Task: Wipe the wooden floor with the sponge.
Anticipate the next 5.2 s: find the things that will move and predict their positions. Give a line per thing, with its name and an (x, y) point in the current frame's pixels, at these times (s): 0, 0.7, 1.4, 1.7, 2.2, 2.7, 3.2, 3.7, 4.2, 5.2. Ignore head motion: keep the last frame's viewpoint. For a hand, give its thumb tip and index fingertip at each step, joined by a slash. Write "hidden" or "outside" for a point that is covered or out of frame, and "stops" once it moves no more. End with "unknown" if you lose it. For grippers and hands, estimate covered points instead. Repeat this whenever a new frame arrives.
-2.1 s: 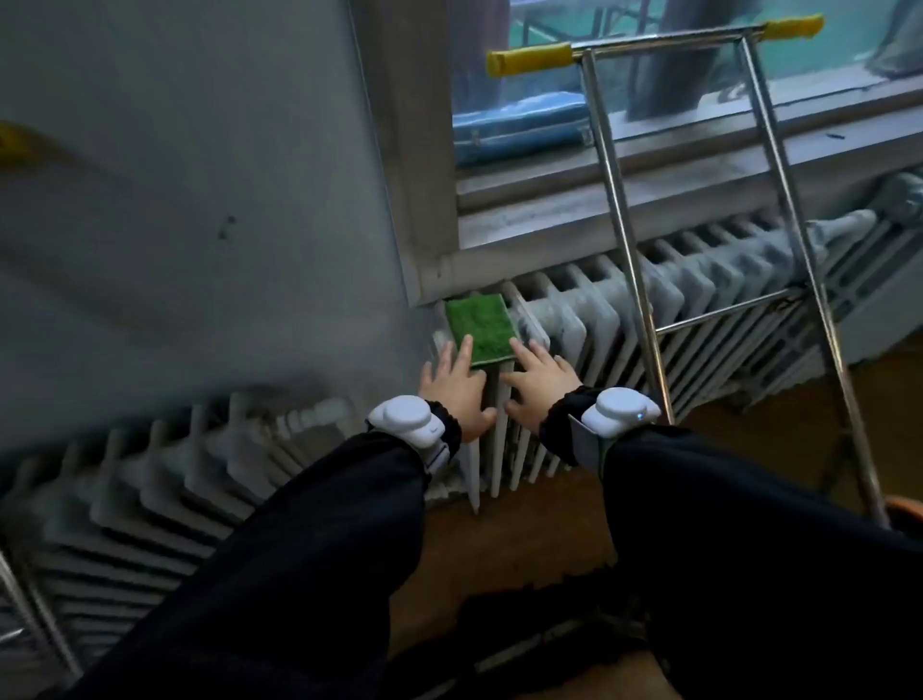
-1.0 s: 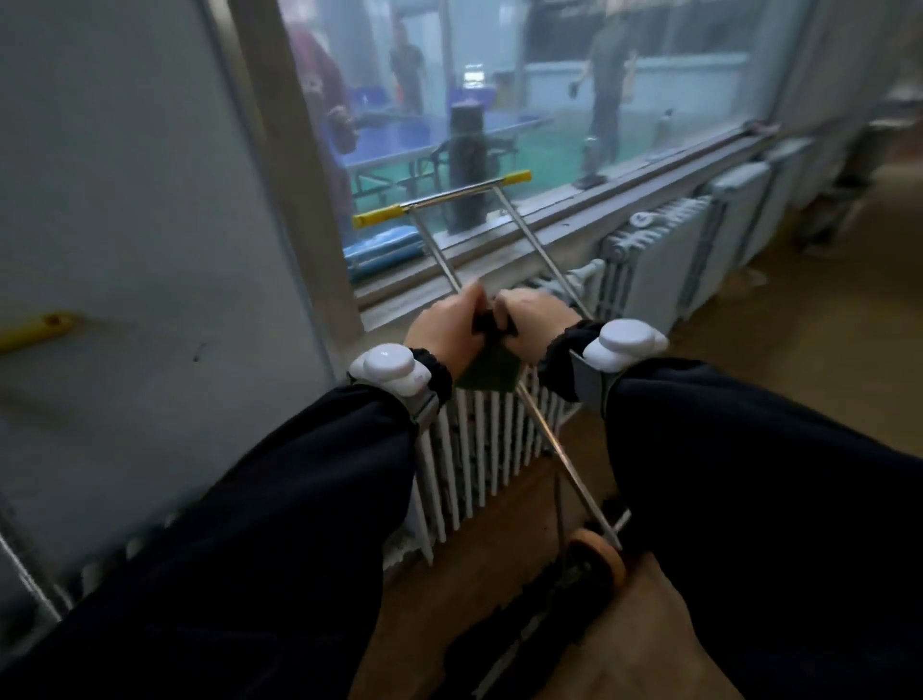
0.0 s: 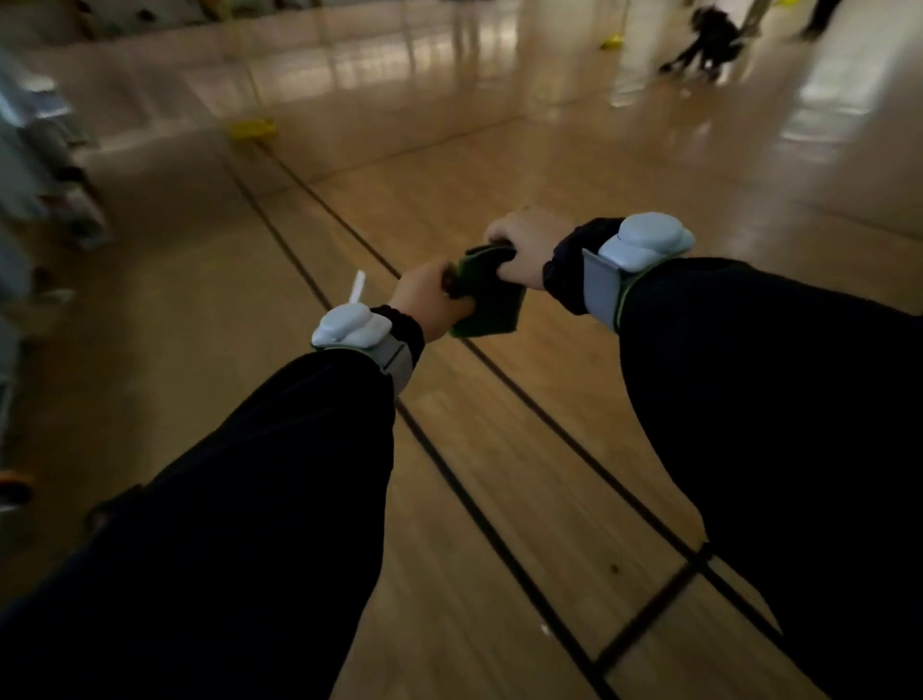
green sponge: (487, 292) (666, 367) (651, 504) (641, 533) (652, 548) (655, 547) (654, 545) (657, 543) (665, 537) (633, 511)
left hand: (472, 300)/(462, 294) (655, 359)/(646, 359) (642, 498)/(640, 494) (631, 527)/(629, 524) (643, 540)/(637, 529) (637, 538)/(636, 537) (639, 551)/(642, 550) (645, 552)/(648, 548) (632, 539)/(637, 529) (590, 522)/(591, 510)
right hand: (500, 259)/(498, 265) (681, 359)/(682, 360) (659, 499)/(660, 497) (643, 527)/(647, 525) (660, 546)/(666, 528) (635, 550)/(642, 533) (639, 548)/(652, 536) (645, 547)/(651, 535) (650, 544)/(660, 527) (618, 516)/(627, 501)

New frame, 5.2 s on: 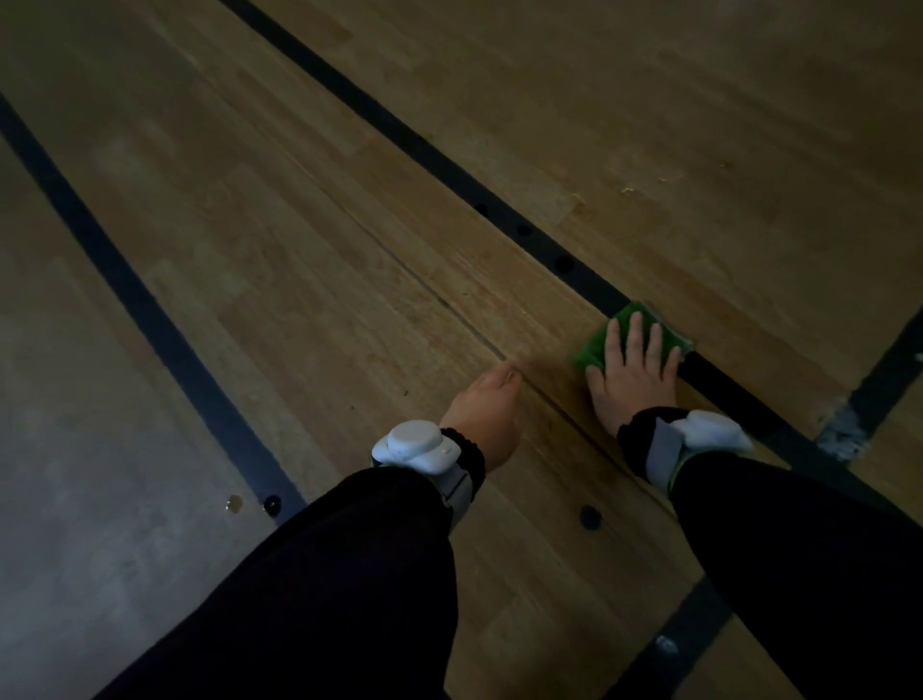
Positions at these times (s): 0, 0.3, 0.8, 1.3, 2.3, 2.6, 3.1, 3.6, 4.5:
green sponge: (632, 346) (524, 364) (612, 325) (513, 375) (532, 406) (504, 434) (553, 420) (492, 496) (508, 498)
left hand: (511, 399)/(516, 363) (502, 408)/(505, 371) (490, 415)/(493, 373) (488, 422)/(487, 381) (485, 430)/(489, 390) (497, 448)/(497, 413) (483, 454)/(490, 411) (514, 507)/(511, 453) (525, 512)/(529, 454)
right hand: (589, 364)/(614, 320) (495, 413)/(494, 371) (581, 343)/(595, 300) (488, 429)/(494, 403) (502, 459)/(501, 393) (494, 509)/(482, 460) (527, 457)/(518, 398) (609, 431)/(596, 405) (614, 449)/(610, 407)

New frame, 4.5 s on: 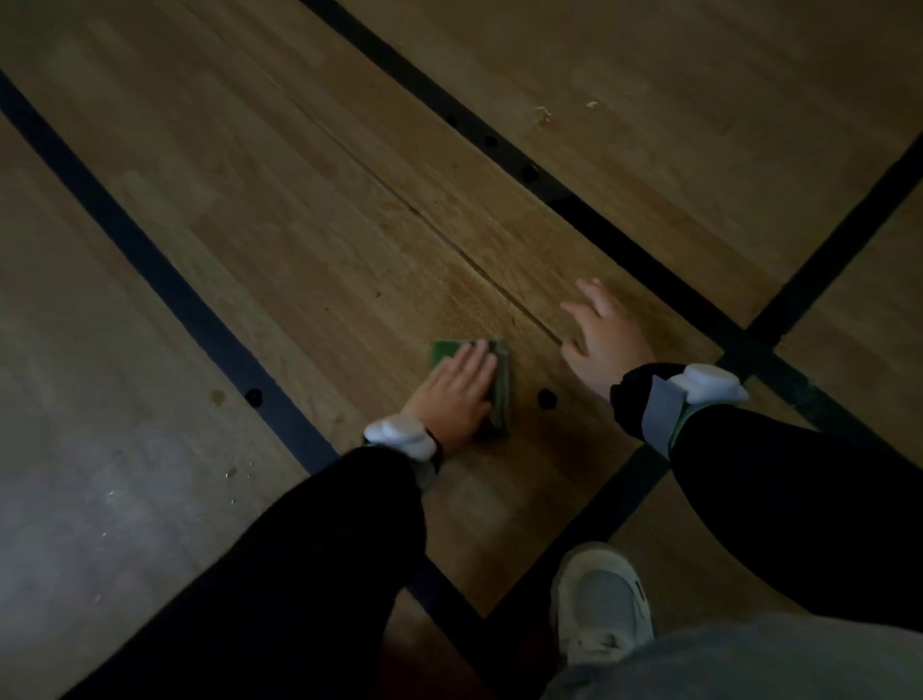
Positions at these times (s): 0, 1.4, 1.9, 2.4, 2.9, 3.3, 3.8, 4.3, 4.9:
green sponge: (470, 384) (504, 509) (350, 412) (485, 457) (329, 373) (391, 337) (413, 332) (448, 319) (481, 324)
left hand: (485, 395)/(490, 345) (483, 580)/(492, 535) (360, 432)/(363, 383) (494, 529)/(486, 495) (355, 383)/(335, 343) (423, 349)/(402, 310) (434, 348)/(429, 305) (474, 333)/(465, 288) (435, 335)/(437, 302)
right hand: (566, 333)/(565, 300) (462, 345)/(456, 310) (454, 348)/(447, 314) (438, 351)/(430, 319) (464, 342)/(460, 308) (488, 331)/(486, 297) (503, 330)/(503, 295) (514, 331)/(515, 290) (470, 349)/(460, 303)

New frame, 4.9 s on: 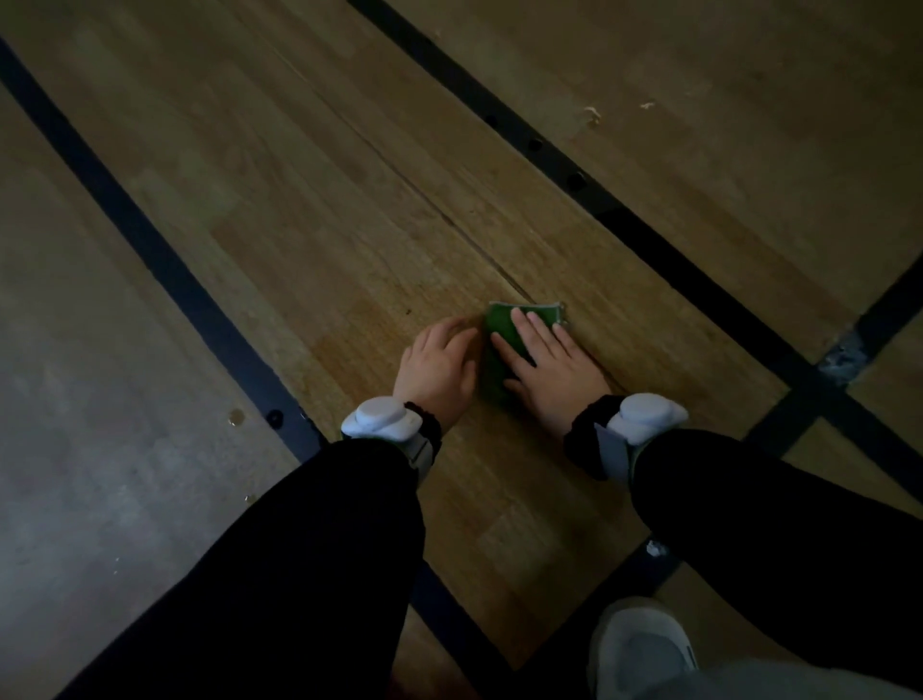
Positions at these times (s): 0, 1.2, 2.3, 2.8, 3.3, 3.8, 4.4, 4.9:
green sponge: (522, 349) (455, 290) (505, 196) (309, 210) (395, 208) (382, 198) (387, 213) (387, 213)
left hand: (471, 359)/(473, 323) (378, 159)/(384, 151) (308, 171)/(328, 175) (297, 156)/(315, 163) (278, 166)/(294, 161) (282, 168)/(318, 131) outside (199, 5)/outside
right hand: (508, 375)/(498, 324) (465, 229)/(454, 190) (465, 188)/(508, 170) (273, 224)/(292, 196) (360, 217)/(391, 180) (350, 212)/(381, 177) (367, 74)/(404, 60) (352, 210)/(376, 184)

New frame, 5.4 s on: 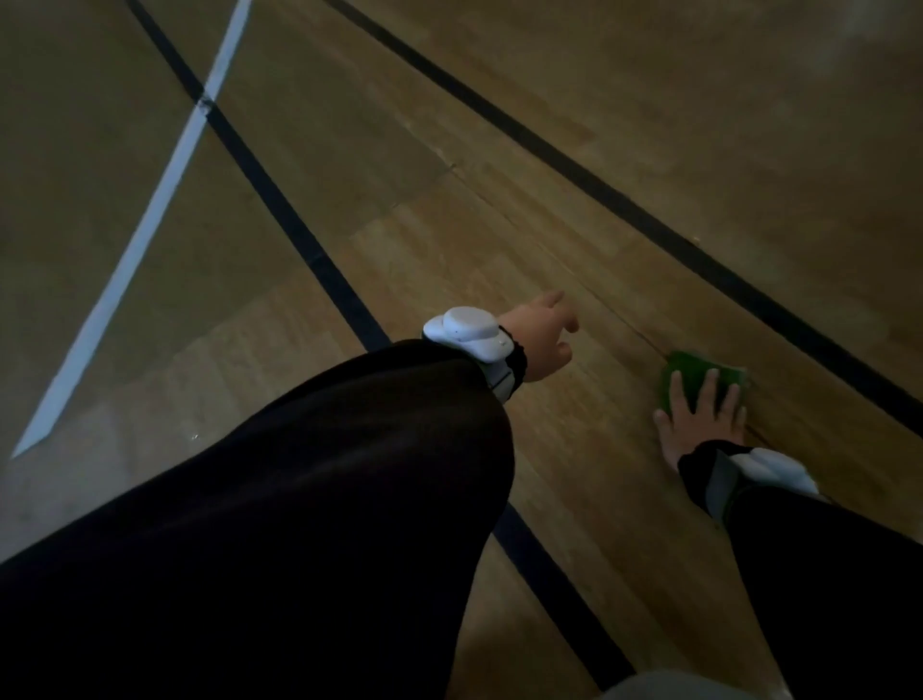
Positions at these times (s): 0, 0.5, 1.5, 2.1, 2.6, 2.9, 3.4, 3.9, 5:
green sponge: (702, 390) (520, 450) (466, 438) (525, 340) (474, 338) (547, 304) (393, 356) (553, 293) (686, 308)
left hand: (568, 340)/(573, 319) (545, 348)/(554, 328) (499, 373)/(506, 357) (459, 368)/(464, 354) (442, 358)/(448, 350) (434, 356)/(440, 348) (422, 357)/(427, 357) (441, 354)/(447, 348) (462, 355)/(470, 353)
right hand: (656, 410)/(675, 375) (510, 508)/(499, 485) (459, 464)/(446, 447) (504, 368)/(507, 331) (469, 365)/(460, 333) (532, 320)/(547, 294) (409, 390)/(410, 371) (565, 317)/(555, 284) (672, 341)/(681, 304)

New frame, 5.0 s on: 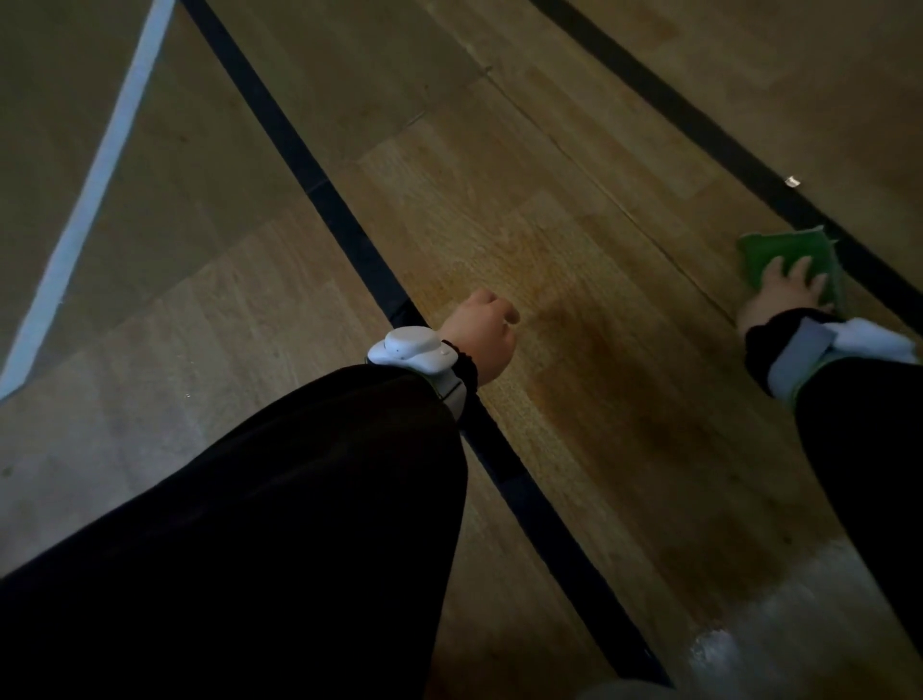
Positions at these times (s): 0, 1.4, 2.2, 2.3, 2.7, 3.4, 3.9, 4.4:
green sponge: (789, 270) (560, 284) (517, 278) (517, 278) (532, 290) (704, 148) (505, 128) (620, 107)
left hand: (505, 317)/(512, 313) (521, 299)/(527, 296) outside (508, 11)/(523, 22) (511, 101)/(519, 114) (516, 130)/(525, 143) (489, 117)/(501, 127) (458, 118)/(468, 130)
right hand: (759, 309)/(775, 263) (548, 323)/(528, 282) (559, 195)/(547, 174) (530, 262)/(508, 232) (544, 354)/(515, 263) (681, 155)/(716, 129) (468, 151)/(486, 117) (604, 123)/(641, 106)

